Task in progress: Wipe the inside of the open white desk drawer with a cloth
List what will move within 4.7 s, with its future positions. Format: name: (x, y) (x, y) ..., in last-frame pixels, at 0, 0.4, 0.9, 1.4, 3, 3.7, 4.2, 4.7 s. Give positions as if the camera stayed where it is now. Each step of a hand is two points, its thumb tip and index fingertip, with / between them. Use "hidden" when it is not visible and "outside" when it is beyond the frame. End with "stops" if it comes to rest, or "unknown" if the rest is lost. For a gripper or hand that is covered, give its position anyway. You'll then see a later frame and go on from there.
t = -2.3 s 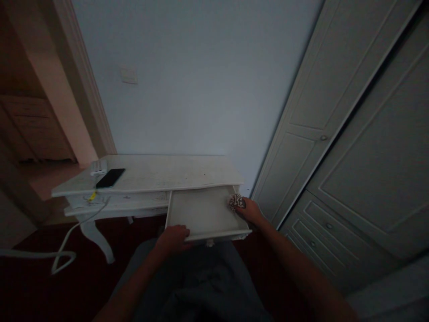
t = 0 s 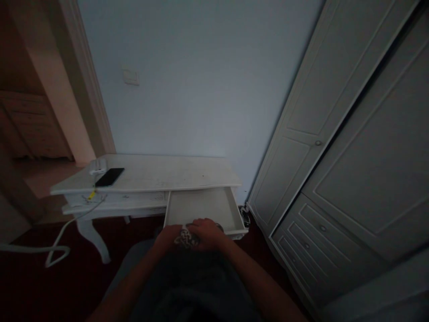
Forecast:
patterned cleaning cloth: (187, 236) (211, 230) (200, 231) (192, 231) (186, 233) (196, 232) (217, 230) (189, 235)
right hand: (191, 250)/(189, 232) (214, 242)/(214, 228) (202, 248)/(202, 225) (195, 248)/(198, 226) (191, 248)/(193, 230) (200, 247)/(202, 230) (219, 244)/(220, 229) (195, 250)/(193, 229)

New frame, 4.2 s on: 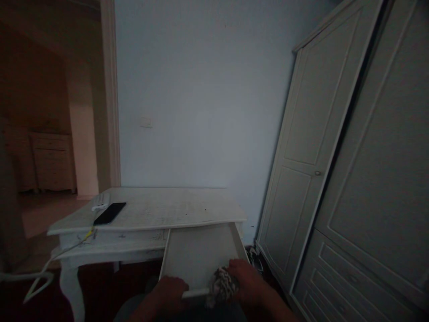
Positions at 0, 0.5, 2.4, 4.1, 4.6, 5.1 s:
patterned cleaning cloth: (223, 284) (189, 292) (226, 281) (224, 275) (208, 285) (194, 291)
right hand: (225, 307)/(226, 283) (195, 317)/(193, 284) (225, 303)/(226, 280) (223, 294)/(224, 271) (213, 307)/(210, 280) (201, 302)/(200, 287)

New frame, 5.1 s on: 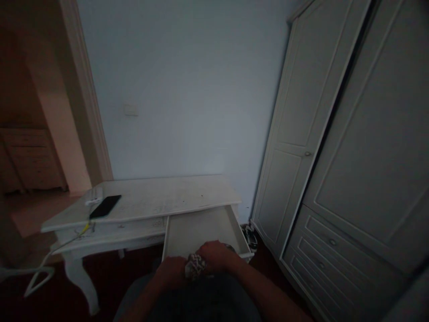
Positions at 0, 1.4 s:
patterned cleaning cloth: (195, 266) (204, 256)
right hand: (202, 273)/(201, 261) (204, 273)/(211, 255)

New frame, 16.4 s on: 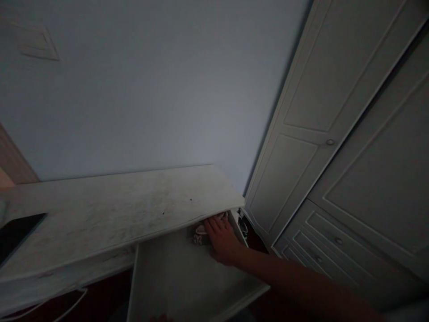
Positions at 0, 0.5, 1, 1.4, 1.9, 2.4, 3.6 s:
patterned cleaning cloth: (203, 233) (194, 230) (157, 253) (171, 251) (202, 260) (222, 236) (259, 250)
right hand: (207, 250)/(203, 221) (205, 228)/(200, 217) (170, 270)/(164, 238) (235, 291)/(229, 264) (236, 318)/(235, 292) (238, 318)/(238, 301) (255, 288)/(259, 269)

